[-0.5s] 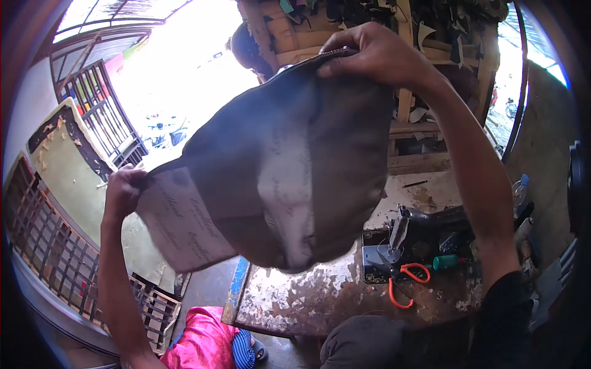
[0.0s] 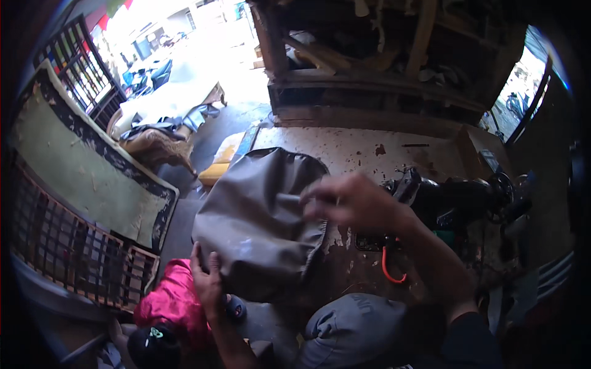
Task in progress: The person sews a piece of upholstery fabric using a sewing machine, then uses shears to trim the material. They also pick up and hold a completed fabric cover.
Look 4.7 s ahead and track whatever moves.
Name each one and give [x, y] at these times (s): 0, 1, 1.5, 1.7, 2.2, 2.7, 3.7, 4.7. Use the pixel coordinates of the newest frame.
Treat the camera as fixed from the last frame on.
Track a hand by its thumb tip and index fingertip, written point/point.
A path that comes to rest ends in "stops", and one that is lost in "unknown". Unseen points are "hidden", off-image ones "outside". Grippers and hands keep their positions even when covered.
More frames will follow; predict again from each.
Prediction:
gray-brown fabric cover: [261, 221] [323, 217] stops
dark cigarette pack: hidden hidden [488, 252] [488, 252] [466, 249] [396, 324] [429, 289] [448, 280]
left hand: [212, 253]/[197, 243] [179, 300]/[162, 294] outside/[333, 356] outside [377, 301]/[384, 293] [412, 345]/[449, 289] [409, 296]/[446, 281] [417, 293]/[461, 241]
right hand: [312, 213]/[304, 200] [369, 248]/[379, 231] [437, 274]/[439, 265] [498, 258]/[502, 248] [458, 262]/[468, 239] [396, 340]/[416, 304] [432, 301]/[437, 292] [447, 292]/[457, 268]

